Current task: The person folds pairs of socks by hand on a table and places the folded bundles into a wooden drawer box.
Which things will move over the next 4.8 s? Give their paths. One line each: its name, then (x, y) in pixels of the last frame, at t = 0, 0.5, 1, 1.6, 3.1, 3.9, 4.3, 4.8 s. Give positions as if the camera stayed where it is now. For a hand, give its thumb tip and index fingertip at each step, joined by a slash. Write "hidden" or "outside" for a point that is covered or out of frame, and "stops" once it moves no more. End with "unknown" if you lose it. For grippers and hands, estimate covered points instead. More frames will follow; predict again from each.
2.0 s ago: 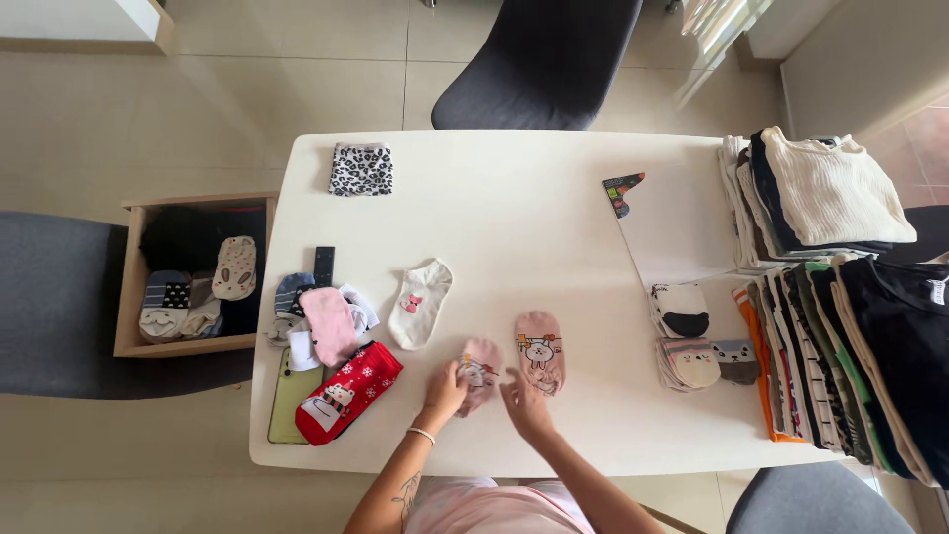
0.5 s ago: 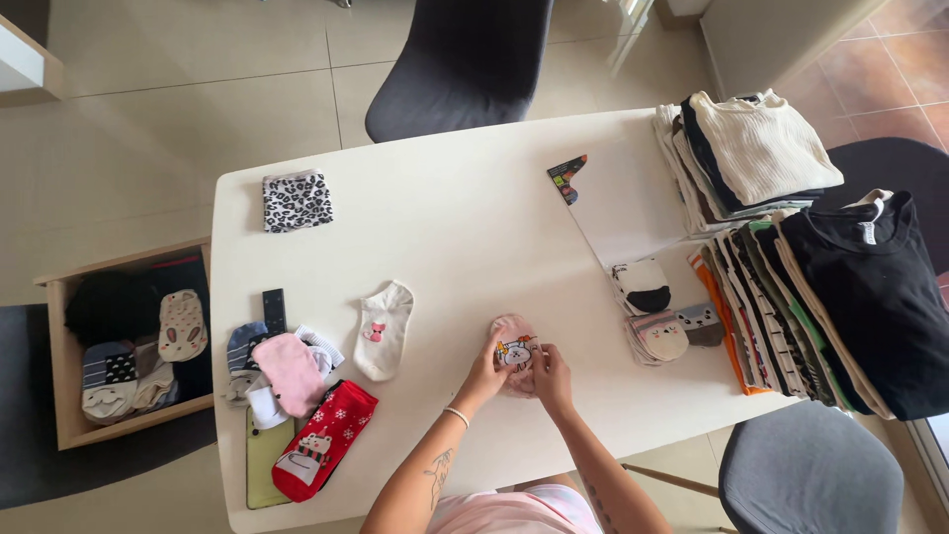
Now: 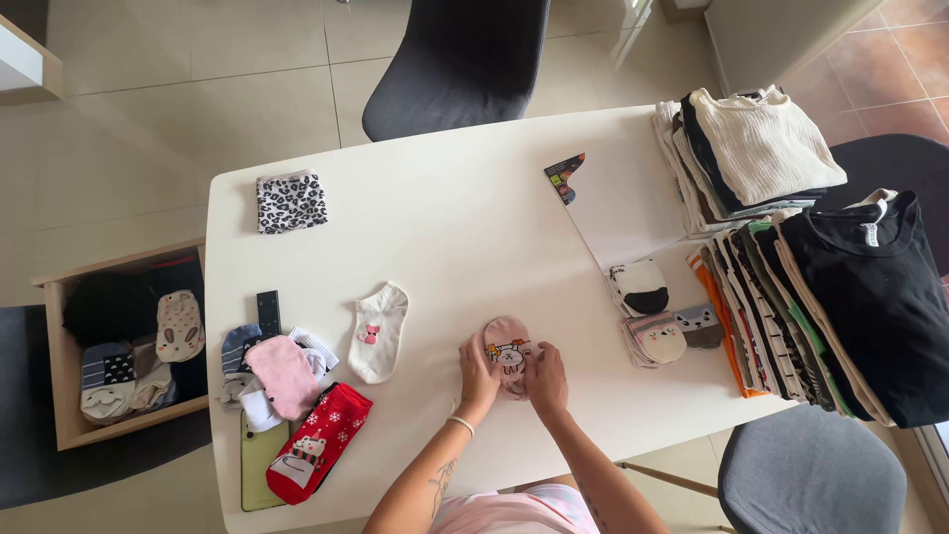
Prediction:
pink cartoon ankle sock: (510, 359) (517, 368) (543, 368) (618, 386) (682, 365) (677, 336) stops
pink cartoon ankle sock: (507, 349) (514, 363) (539, 366) (608, 383) (675, 365) (675, 336) stops
left hand: (502, 357)/(478, 328) (541, 379)/(531, 375) (540, 387)/(547, 386) (588, 387)/(595, 376) (652, 370)/(649, 351) (664, 346)/(647, 330) (658, 354)/(640, 324) (655, 356)/(638, 326)
right hand: (529, 356)/(539, 345) (534, 362)/(537, 356) (539, 398)/(550, 358) (598, 399)/(609, 382) (697, 355)/(676, 354) (675, 328)/(682, 317) (664, 349)/(665, 320) (652, 358)/(658, 324)

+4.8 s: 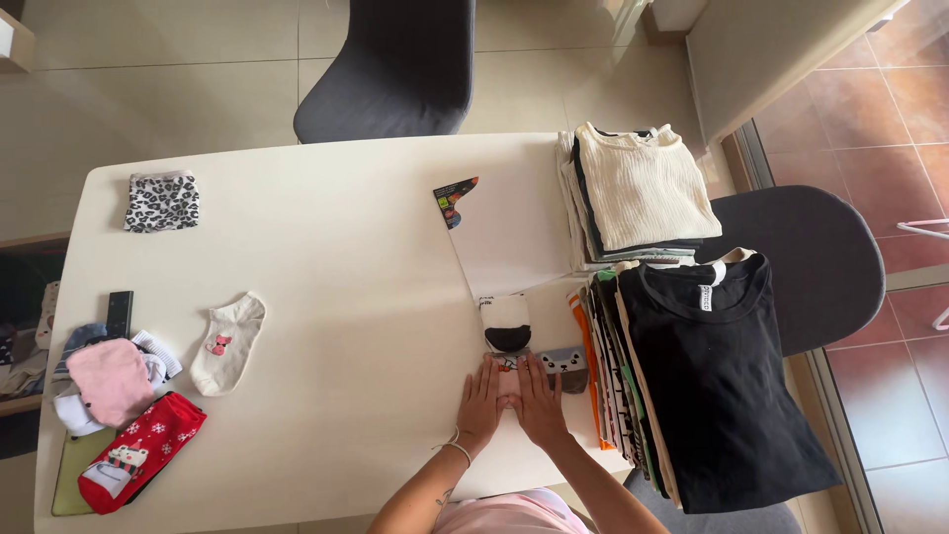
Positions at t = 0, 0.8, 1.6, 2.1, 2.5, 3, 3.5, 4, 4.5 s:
white alo socks with black stripes: (154, 357) (154, 357) (154, 357) (154, 357) (154, 357) (138, 380) (160, 375) (136, 420) (104, 413)
pink socks with black spots: (111, 380) (111, 380) (111, 380) (111, 380) (111, 380) (122, 353) (156, 348) (138, 401) (71, 392)
left hand: (512, 390)/(498, 358) (494, 391)/(477, 359) (331, 505)/(300, 482) outside outside outside outside (76, 449)/(105, 426) (54, 446)/(104, 422)
right hand: (507, 392)/(518, 358) (553, 366)/(552, 339) (453, 418)/(448, 391) outside/(198, 530) (150, 493)/(139, 477) (100, 412)/(101, 363) (140, 395)/(133, 375) (109, 459)/(112, 445) (27, 458)/(35, 452)

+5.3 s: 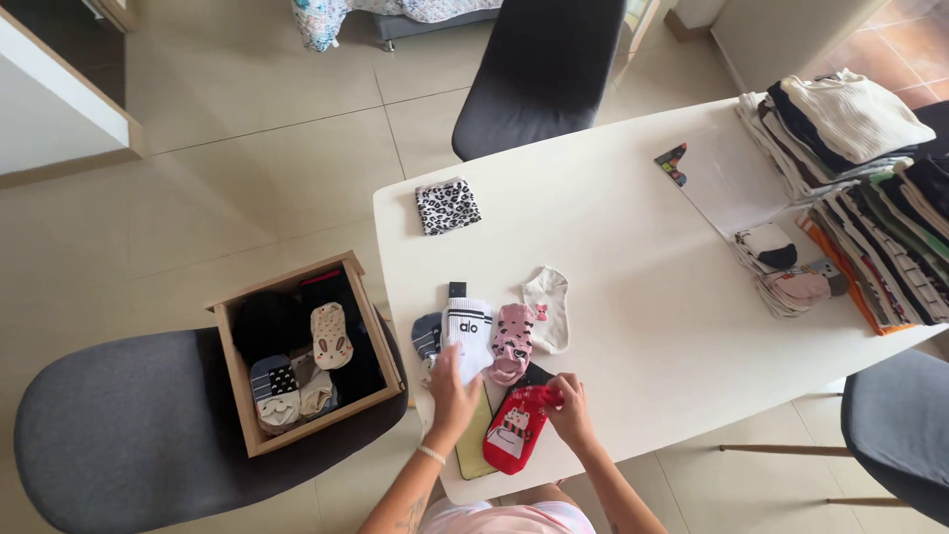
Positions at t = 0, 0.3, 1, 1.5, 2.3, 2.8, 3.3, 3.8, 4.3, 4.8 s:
red Christmas socks: (520, 426) (557, 437) (630, 425) (712, 417) (772, 408) (754, 375) (809, 351) (886, 348) (880, 325) (878, 302)
left hand: (479, 370)/(458, 341) (546, 461)/(535, 452) (633, 457)/(638, 434) (707, 430)/(718, 418) (773, 408)/(781, 400) (757, 363)/(758, 357) (814, 360)/(808, 325) (908, 359)/(895, 325) (889, 341)/(855, 302) (870, 321)/(841, 278)
right hand: (545, 401)/(547, 390) (567, 438)/(570, 420) (645, 386)/(649, 369) (712, 426)/(706, 397) (767, 415)/(758, 400) (751, 382)/(750, 360) (815, 350)/(789, 332) (878, 362)/(856, 364) (904, 344)/(877, 336) (909, 293)/(881, 296)

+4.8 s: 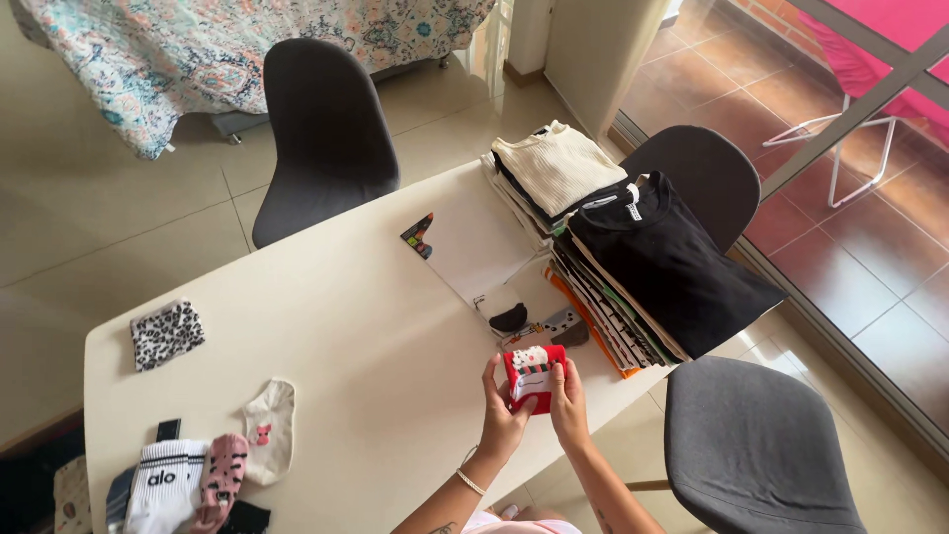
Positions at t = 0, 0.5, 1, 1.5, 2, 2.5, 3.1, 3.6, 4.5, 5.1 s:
red Christmas socks: (534, 378) (538, 360) (558, 292) (541, 278) (539, 289) stops
black reindeer socks: (248, 519) (248, 519) (248, 519) (248, 519) (248, 519) (248, 519) (248, 519) (248, 519) outside (349, 493)
left hand: (533, 399)/(502, 356) (542, 379)/(521, 352) (507, 302)/(502, 287) (521, 311)/(520, 292) (519, 313)/(519, 292) (519, 314)/(519, 292) (519, 315)/(520, 293) (519, 315)/(513, 295) (305, 507)/(273, 506) (325, 509)/(303, 489)
right hand: (557, 363)/(543, 368) (558, 349)/(552, 348) (568, 284)/(574, 273) (548, 276)/(549, 260) (538, 284)/(545, 272) (545, 291)/(547, 269) (531, 300)/(523, 282) (535, 299)/(523, 278) (452, 415)/(431, 418) (358, 480)/(351, 449)

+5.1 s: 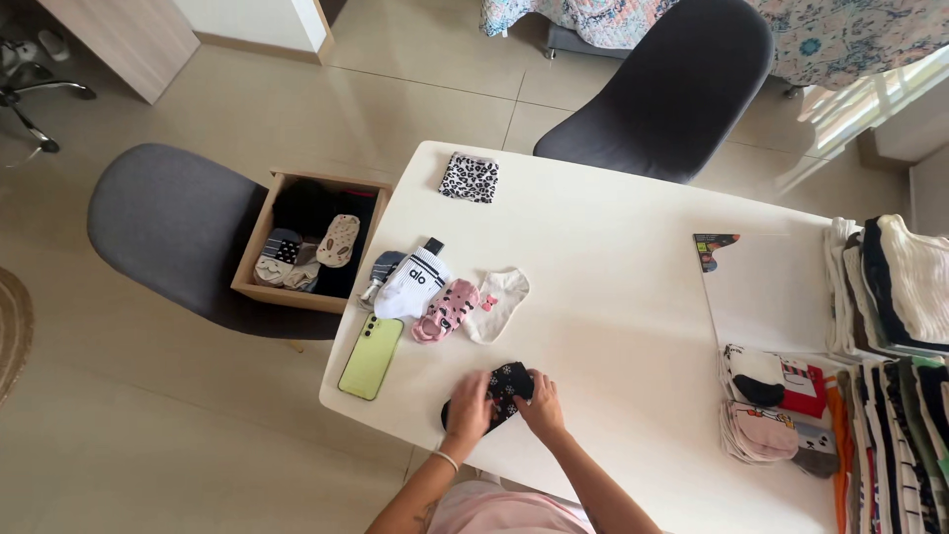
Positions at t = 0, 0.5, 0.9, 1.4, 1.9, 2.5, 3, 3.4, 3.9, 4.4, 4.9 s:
black reindeer socks: (491, 396) (525, 388) (565, 380) (607, 375) (648, 375) (778, 408) (869, 410) (838, 384) stops
left hand: (490, 396)/(490, 368) (531, 395)/(530, 386) (564, 403)/(570, 371) (599, 384)/(590, 389) (639, 365)/(640, 363) (749, 428)/(754, 383) (808, 426)/(817, 379) (771, 404)/(775, 375) (771, 402)/(775, 373) (767, 401)/(771, 373) (771, 390)/(763, 360)
right hand: (515, 397)/(526, 369) (552, 362)/(559, 351) (559, 402)/(573, 350) (591, 402)/(611, 355) (654, 380)/(658, 363) (794, 409)/(776, 398) (897, 417)/(879, 414) (860, 379)/(855, 377) (857, 372)/(856, 364) (860, 382)/(861, 370) (837, 376)/(831, 363)

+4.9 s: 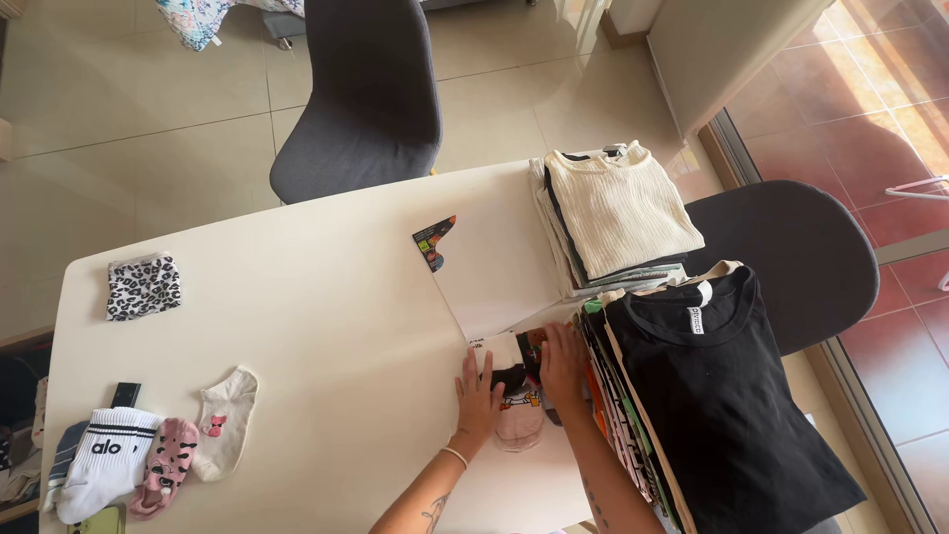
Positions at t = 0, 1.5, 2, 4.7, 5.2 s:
white alo socks with black stripes: (107, 463) (107, 463) (107, 463) (111, 448) (130, 446)
left hand: (501, 380)/(490, 350) (505, 402)/(487, 371) (500, 436)/(481, 418) outside outside
right hand: (545, 339)/(542, 325) (541, 386)/(549, 354) (526, 426)/(533, 395) (112, 465)/(156, 437) (133, 463)/(172, 434)

